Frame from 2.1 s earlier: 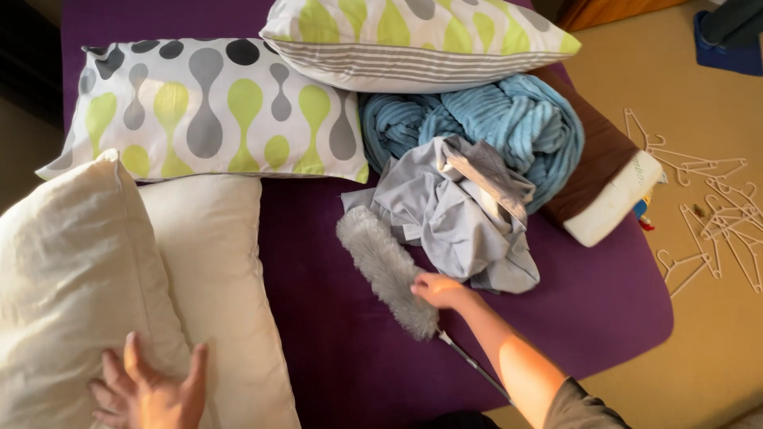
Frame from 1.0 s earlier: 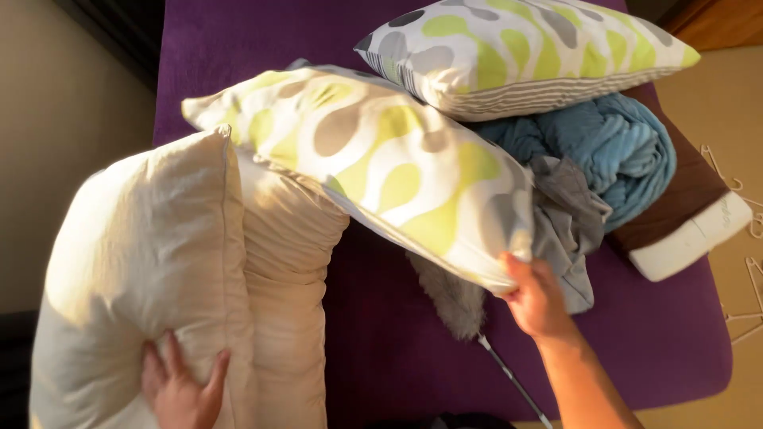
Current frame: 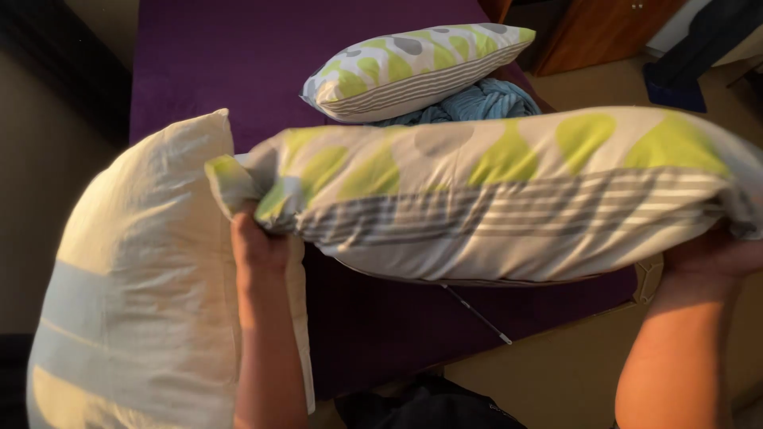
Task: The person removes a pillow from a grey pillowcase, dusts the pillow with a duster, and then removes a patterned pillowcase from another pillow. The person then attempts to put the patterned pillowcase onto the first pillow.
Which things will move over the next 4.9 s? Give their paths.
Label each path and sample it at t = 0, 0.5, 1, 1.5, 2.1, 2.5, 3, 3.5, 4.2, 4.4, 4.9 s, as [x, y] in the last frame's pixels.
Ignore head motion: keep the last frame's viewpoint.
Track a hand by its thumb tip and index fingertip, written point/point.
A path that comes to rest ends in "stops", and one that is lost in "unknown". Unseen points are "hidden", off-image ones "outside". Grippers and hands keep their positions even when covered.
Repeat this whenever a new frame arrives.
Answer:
pillow in green, grey and black patterned case with striped back: [489, 197] [264, 249] [293, 233] [280, 264] [285, 262] [272, 254] [281, 266] [284, 268] [308, 264] [310, 255] [307, 266]
fluffy grey duster: [451, 292] [451, 292] [427, 268] [474, 362] [435, 386] [440, 263] [462, 296] [457, 276] [450, 222] [176, 366] [561, 107]
left hand: [257, 197]/[264, 174] [200, 426]/[179, 410] [250, 365]/[218, 358] [231, 361]/[236, 349] [234, 343]/[248, 341] [222, 328]/[244, 319] [205, 353]/[230, 328] [210, 380]/[216, 376] [254, 373]/[246, 370] [259, 370]/[254, 366] [253, 375]/[252, 373]
right hand: outside [477, 217]/[470, 218] [438, 289]/[441, 281] [523, 417]/[513, 418] [505, 408]/[501, 395] [457, 340]/[456, 336] [459, 343]/[456, 339] [465, 317]/[466, 329] [448, 259]/[449, 266] [326, 362]/[330, 355] [530, 157]/[513, 177]

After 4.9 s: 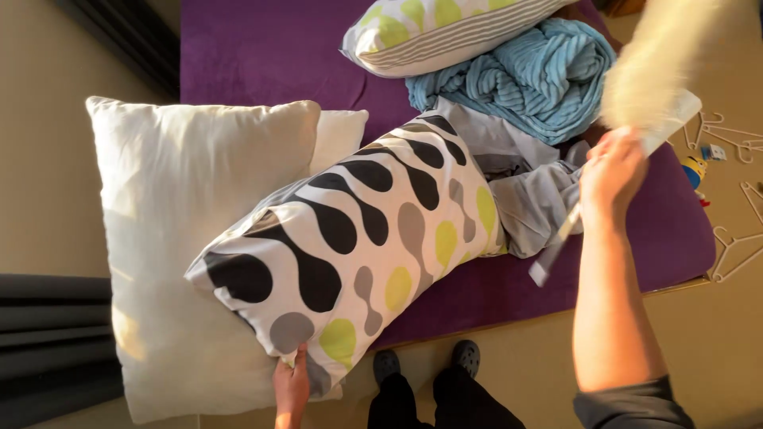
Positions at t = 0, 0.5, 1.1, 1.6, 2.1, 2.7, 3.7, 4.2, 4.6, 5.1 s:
pillow in green, grey and black patterned case with striped back: [352, 244] [340, 248] [341, 244] [338, 238] [320, 226] [326, 234] [320, 257] [319, 245] [363, 253] [344, 243]
fluffy grey duster: [650, 77] [607, 105] [681, 238] outside [705, 222] [654, 270] [365, 245] [261, 307] [346, 204] [473, 177]
left hand: [301, 344]/[300, 341] [290, 346]/[292, 347] [298, 341]/[303, 340] [298, 337]/[302, 332] [275, 316]/[292, 305] [268, 292]/[298, 274] [263, 347]/[279, 360] [298, 310]/[271, 313] [336, 332]/[320, 346] [321, 344]/[283, 362]
right hand: [604, 137]/[579, 159] [561, 173]/[542, 195] [519, 262]/[519, 280] [702, 231]/[668, 248] [604, 252]/[583, 258] [469, 304]/[470, 314] [424, 291]/[427, 291] [380, 292]/[383, 286] [423, 250]/[433, 257] [491, 219]/[497, 233]

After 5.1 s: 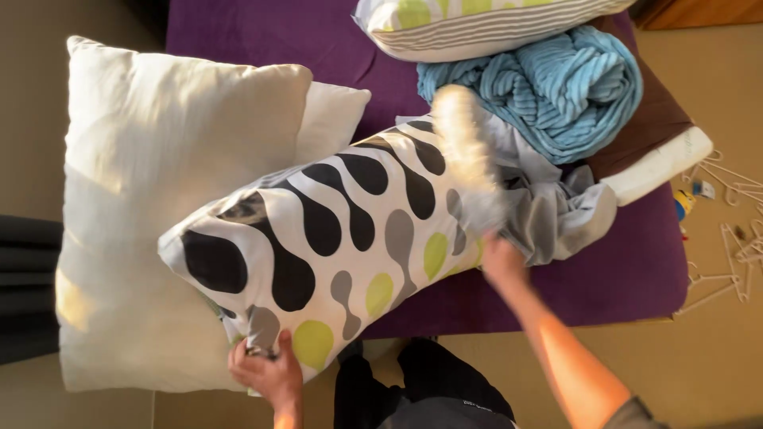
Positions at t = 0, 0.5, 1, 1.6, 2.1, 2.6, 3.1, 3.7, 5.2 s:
pillow in green, grey and black patterned case with striped back: [334, 232] [310, 216] [311, 231] [337, 244] [323, 229] [327, 244] [323, 255] [336, 217] [396, 211]
fluffy grey duster: [477, 185] [451, 236] [352, 301] [359, 225] [299, 257] [237, 364] [427, 239] [475, 228] [602, 343]
left hand: [294, 334]/[251, 346] [248, 289]/[290, 272] [241, 312]/[279, 301] [251, 319]/[250, 315] [241, 335]/[236, 332] [236, 331]/[222, 322] [218, 328]/[228, 318] [308, 116]/[324, 126] [292, 267]/[317, 264]
right hand: [487, 232]/[490, 245] [466, 310]/[466, 310] [421, 338]/[424, 340] [417, 272]/[420, 273] [396, 252]/[398, 251] [359, 366]/[366, 363] [421, 292]/[419, 316] [471, 266]/[464, 287] [445, 329]/[430, 334]

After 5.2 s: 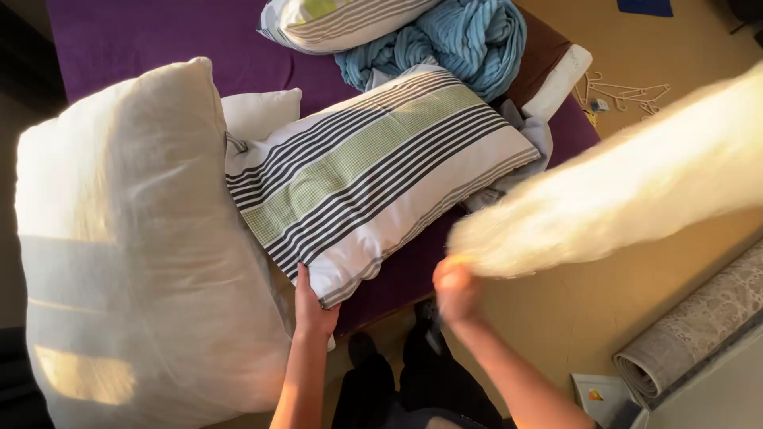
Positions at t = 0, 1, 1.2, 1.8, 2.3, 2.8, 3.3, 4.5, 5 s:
pillow in green, grey and black patterned case with striped back: [376, 179] [391, 179] [384, 184] [377, 182] [425, 155] [385, 197] [401, 181] [392, 196] [402, 208]
fluffy grey duster: [584, 209] [444, 190] [581, 98] [516, 175] [480, 174] [399, 210] [340, 230] [414, 109] [448, 141]
left hand: [299, 265]/[319, 258] [337, 280]/[342, 278] [334, 284]/[340, 283] [334, 277]/[337, 278] [366, 251]/[377, 234] [333, 322]/[334, 339] [327, 278]/[304, 291] [306, 264]/[284, 290] [322, 265]/[322, 250]
right hand: [459, 262]/[448, 273] [493, 223]/[495, 236] [516, 198]/[511, 217] [529, 212]/[535, 232] [499, 226]/[500, 235] [464, 216]/[463, 218] [411, 214]/[404, 213] [466, 148]/[462, 146] [466, 176]/[468, 177]

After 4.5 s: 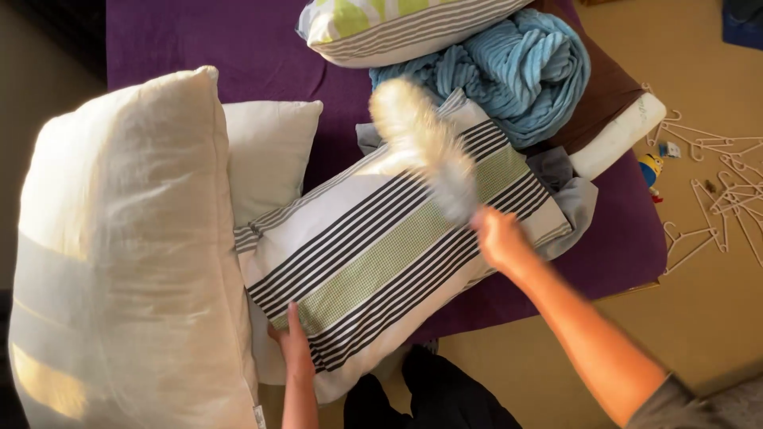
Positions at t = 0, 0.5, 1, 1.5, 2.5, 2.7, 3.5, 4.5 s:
pillow in green, grey and black patterned case with striped back: [399, 244] [395, 277] [370, 283] [371, 249] [347, 245] [342, 255] [358, 243] [359, 232]
fluffy grey duster: [435, 167] [462, 216] [561, 207] [518, 223] [302, 349] [493, 226] [485, 163] [380, 328]
left hand: [290, 304]/[268, 320] [293, 327]/[298, 307] [248, 344]/[250, 323] [279, 318]/[253, 304] [234, 340]/[264, 323] [242, 346]/[268, 333] [289, 332]/[286, 330] [259, 325]/[288, 311]
right hand: [484, 223]/[481, 218] [477, 253]/[481, 252] [549, 217]/[552, 236] [536, 270]/[536, 276] [397, 343]/[400, 339] [516, 246]/[513, 264] [503, 186]/[500, 198] [437, 353]/[433, 349]

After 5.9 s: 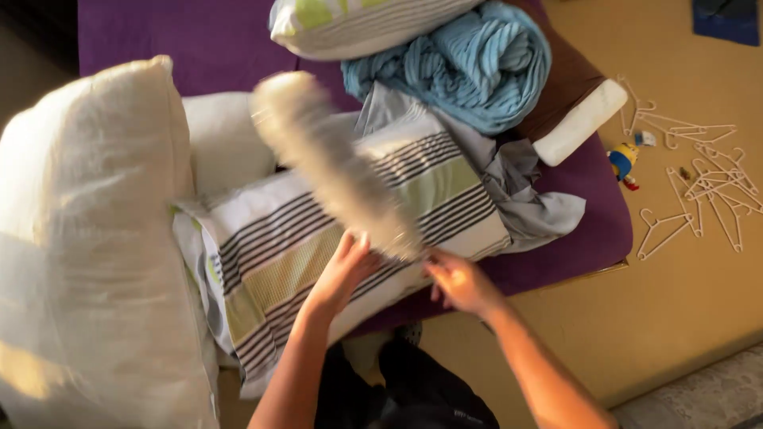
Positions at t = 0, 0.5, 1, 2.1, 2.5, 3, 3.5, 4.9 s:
pillow in green, grey and black patterned case with striped back: [340, 232] [340, 232] [340, 232] [236, 267] [112, 348] [203, 328] [284, 294] [312, 282]
fluffy grey duster: [352, 191] [339, 218] [461, 166] [478, 164] stops
left hand: [366, 243]/[363, 231] [394, 231]/[388, 224] [326, 269]/[291, 259] [196, 394]/[198, 345] outside outside/[279, 377] [315, 291]/[325, 277] [209, 172]/[167, 150]
right hand: [431, 263]/[423, 251] [451, 284]/[452, 300] [507, 222]/[522, 210] [384, 316]/[378, 307] [312, 403]/[340, 376] outside/[343, 330] [375, 372]/[375, 282] [452, 306]/[464, 288]

